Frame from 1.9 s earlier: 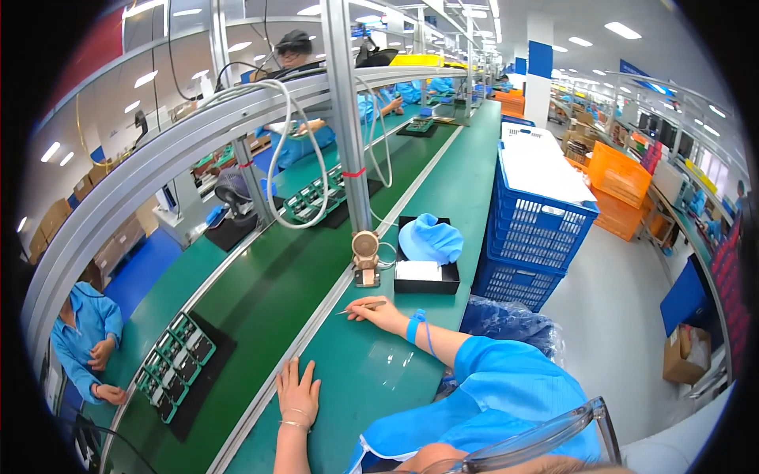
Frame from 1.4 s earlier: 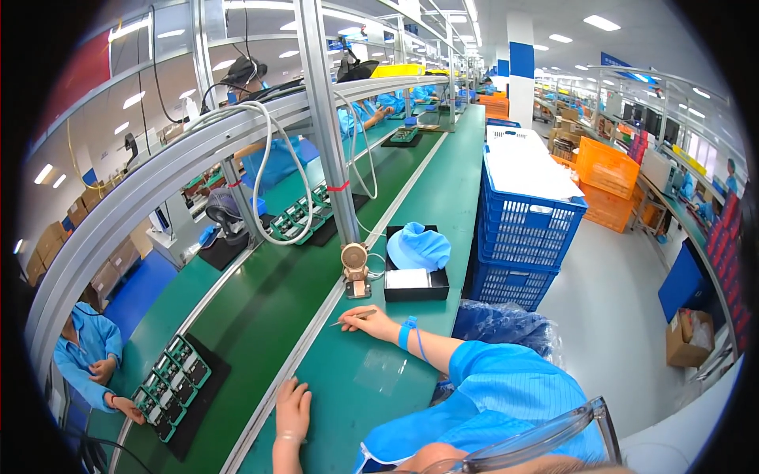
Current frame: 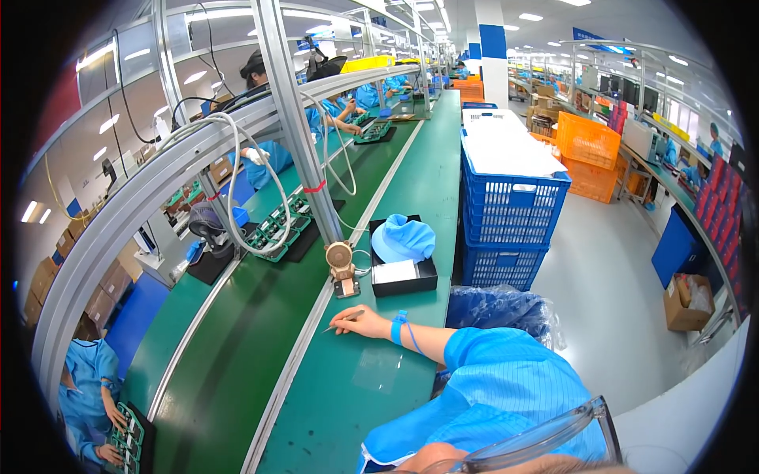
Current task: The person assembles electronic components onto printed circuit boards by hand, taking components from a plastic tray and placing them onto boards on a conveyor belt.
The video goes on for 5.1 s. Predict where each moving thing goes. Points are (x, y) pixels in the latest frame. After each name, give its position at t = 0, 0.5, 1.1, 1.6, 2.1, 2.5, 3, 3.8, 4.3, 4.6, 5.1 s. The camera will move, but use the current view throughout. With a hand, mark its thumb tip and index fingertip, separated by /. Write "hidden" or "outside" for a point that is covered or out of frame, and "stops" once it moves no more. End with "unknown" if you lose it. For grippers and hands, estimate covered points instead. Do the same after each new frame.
right hand: (333, 325)/(328, 327) (336, 323)/(332, 325) (340, 319)/(335, 321) (344, 315)/(339, 316) stops

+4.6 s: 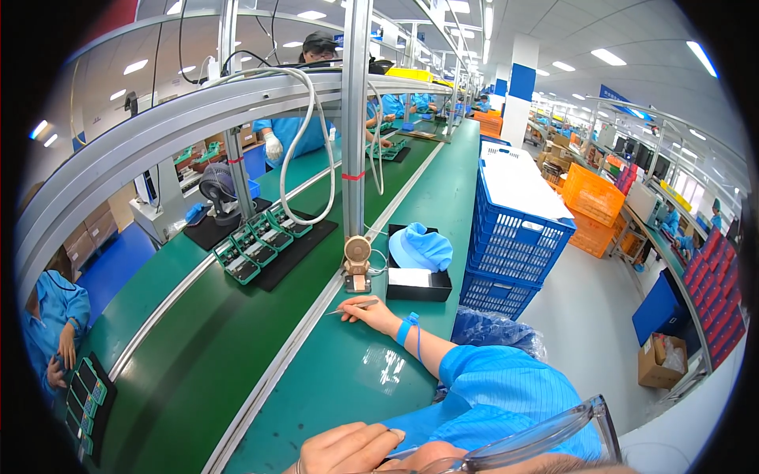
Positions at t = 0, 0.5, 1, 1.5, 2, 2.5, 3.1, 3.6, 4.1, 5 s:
metal tweezers: hidden (353, 307) (350, 308) (349, 309) (346, 311) (348, 314) (358, 308) (356, 303) (351, 363) (406, 349)
black tray with four green device housings: (268, 246) (268, 246) (268, 246) (268, 246) (264, 253) (248, 259) (247, 281) (254, 400) (274, 433) (291, 433)
left hand: (400, 472)/(411, 437) (390, 454)/(387, 429) (203, 347)/(202, 342) (217, 298)/(216, 303) (215, 296)/(217, 300) (205, 290)/(219, 295) (222, 319)/(223, 318) (231, 466)/(224, 455) outside (424, 409)/(411, 382)

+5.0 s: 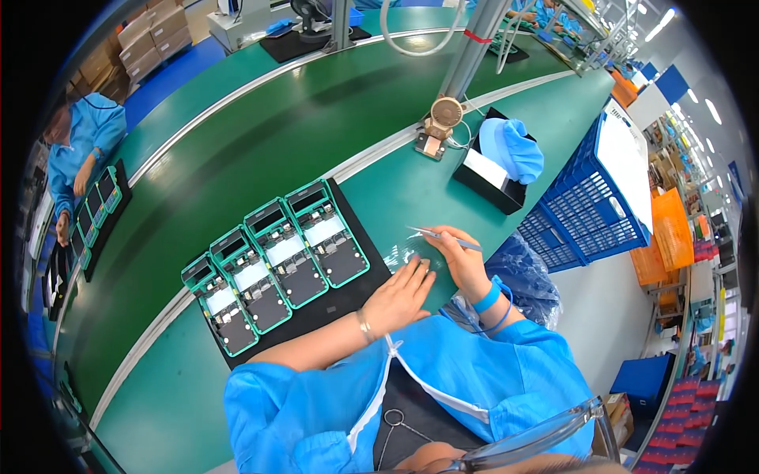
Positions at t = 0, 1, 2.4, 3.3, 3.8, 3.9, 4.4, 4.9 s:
metal tweezers: (445, 238) (424, 266) (331, 233) (425, 264) (371, 250) (339, 253) (291, 252) (290, 252)
left hand: (425, 308)/(430, 274) (411, 312)/(416, 284) (328, 263)/(321, 244) (402, 311)/(410, 281) (353, 292)/(350, 273) (296, 274)/(291, 258) (290, 280)/(285, 262) (291, 278)/(283, 262)
right hand: (450, 234)/(436, 228) (434, 281)/(424, 271) (352, 249)/(337, 244) (435, 280)/(427, 271) (394, 266)/(377, 260) (367, 269)/(346, 264) (317, 266)/(298, 262) (312, 268)/(297, 262)

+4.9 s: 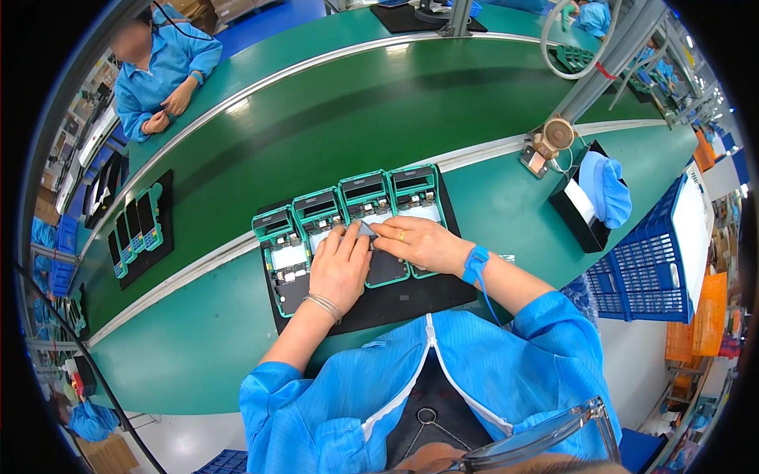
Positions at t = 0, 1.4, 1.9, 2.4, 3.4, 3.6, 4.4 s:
metal tweezers: (375, 230) (466, 249) (338, 246) (332, 246) (500, 286) (502, 296) (411, 268)
left hand: (367, 255)/(365, 237) (448, 314)/(460, 293) (326, 269)/(325, 254) unknown
right hand: (394, 252)/(380, 241) (484, 276)/(473, 264) (359, 269)/(341, 258) (351, 269)/(338, 256) (505, 305)/(502, 297) (507, 315)/(504, 305) (430, 293)/(417, 284)

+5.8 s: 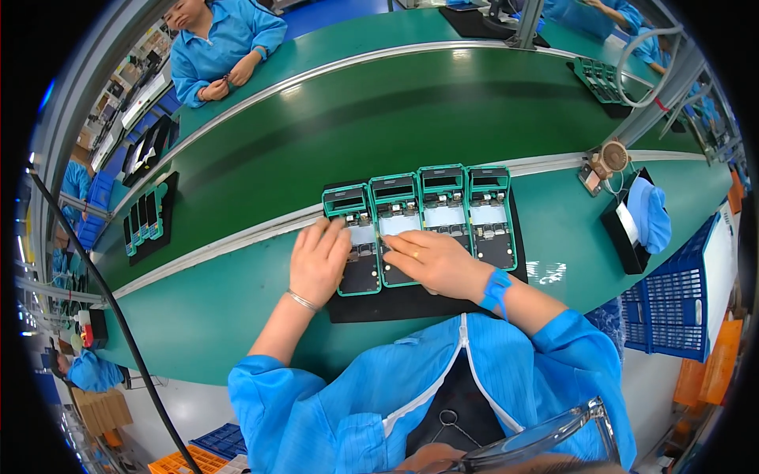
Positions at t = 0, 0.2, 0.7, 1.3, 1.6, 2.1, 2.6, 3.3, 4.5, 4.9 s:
metal tweezers: (384, 243) (434, 252) (471, 253) (495, 253) (506, 255) (524, 251) (547, 250) (570, 245) (560, 127) (562, 116)
black tray with four green device housings: (423, 241) (423, 241) (423, 241) (423, 241) (423, 241) (423, 241) (423, 241) (426, 170) (367, 83) (367, 83)
black tray with four green device housings: (605, 85) (605, 85) (605, 85) (605, 85) (605, 85) (605, 85) (605, 85) (605, 85) (605, 85) (588, 85)
left hand: (345, 249)/(347, 230) (358, 212)/(358, 182) (394, 204)/(397, 169) (430, 198)/(435, 162) (442, 193)/(447, 163) (485, 192)/(491, 161) (470, 211)/(488, 173) (404, 236)/(434, 227) (447, 220)/(453, 208) (440, 209)/(448, 206)
right hand: (405, 270)/(385, 255) (452, 279)/(437, 265) (481, 278)/(477, 266) (500, 279)/(500, 267) (509, 281)/(510, 269) (524, 277)/(528, 266) (543, 273)/(547, 262) (565, 245)/(564, 237) (556, 133)/(555, 134) (554, 124)/(564, 124)

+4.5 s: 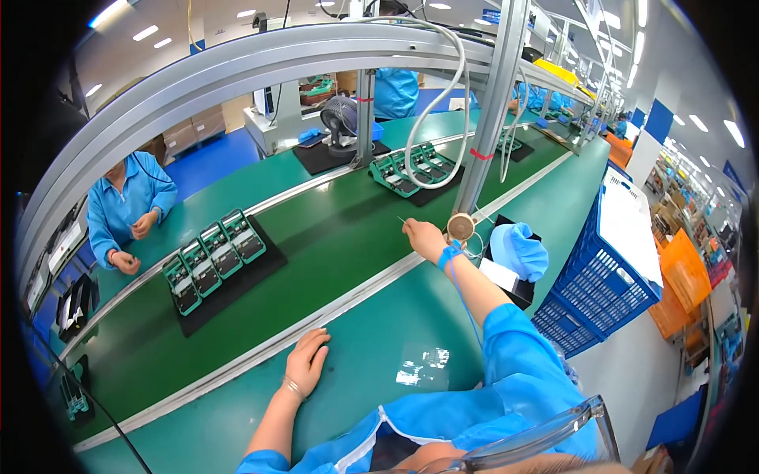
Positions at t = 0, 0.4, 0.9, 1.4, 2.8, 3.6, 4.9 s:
metal tweezers: (407, 223) (413, 208) (410, 204) (378, 226) (447, 335) (416, 329) (463, 333)
black tray with four green device housings: (417, 172) (414, 174) (410, 175) (397, 195) (376, 230) (309, 351) (326, 359)
clear plastic film sheet: (423, 366) (423, 366) (423, 366) (423, 366) (438, 350) (457, 325) (439, 332)
left hand: (327, 352)/(329, 339) (317, 345)/(324, 339) (319, 346)/(326, 342) (317, 329)/(323, 325) (338, 238)/(331, 243) (239, 374)/(233, 353) (453, 387)/(443, 347)
right hand: (403, 230)/(405, 232) (408, 218)/(418, 213) (407, 211)/(416, 209) (387, 230)/(388, 232) (451, 348)/(439, 341) (416, 337)/(407, 326) (471, 344)/(463, 334)

